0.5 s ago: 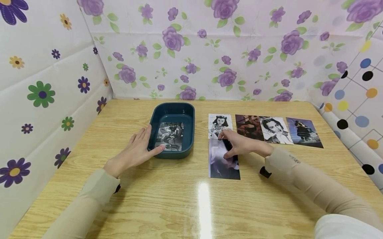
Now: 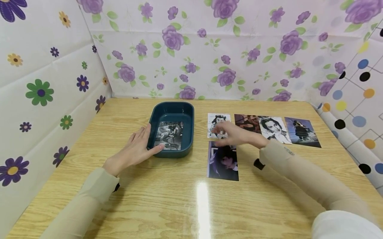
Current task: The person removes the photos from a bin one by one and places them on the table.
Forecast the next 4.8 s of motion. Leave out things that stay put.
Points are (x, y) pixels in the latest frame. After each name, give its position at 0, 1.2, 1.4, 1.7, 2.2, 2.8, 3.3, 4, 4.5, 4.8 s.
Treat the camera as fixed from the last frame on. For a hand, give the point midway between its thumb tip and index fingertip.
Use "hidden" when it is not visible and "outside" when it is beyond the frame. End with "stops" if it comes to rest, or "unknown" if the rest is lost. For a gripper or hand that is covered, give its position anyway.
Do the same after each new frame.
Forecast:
black-and-white group scene photo: (169, 135) (168, 136) (168, 136) (168, 135) (168, 135) (169, 131) (172, 119) (231, 138) (253, 160) (255, 160)
right hand: (210, 138) (170, 126) (170, 126) (170, 126) (169, 125) (169, 121) (174, 110) (233, 127) (250, 147) (250, 148)

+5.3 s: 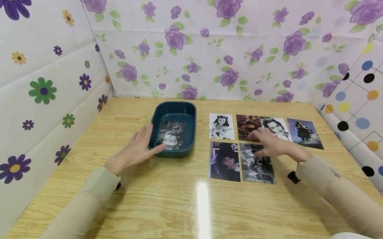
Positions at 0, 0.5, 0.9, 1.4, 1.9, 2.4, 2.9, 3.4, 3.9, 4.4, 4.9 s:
black-and-white photo of a figure in a white dress: (171, 135) (171, 135) (171, 135) (169, 136) (169, 136) (171, 134) (172, 127) (193, 113) (257, 134) (292, 164) (289, 166)
right hand: (247, 145) (192, 114) (171, 117) (171, 125) (171, 126) (170, 124) (171, 116) (193, 103) (253, 122) (285, 148) (280, 152)

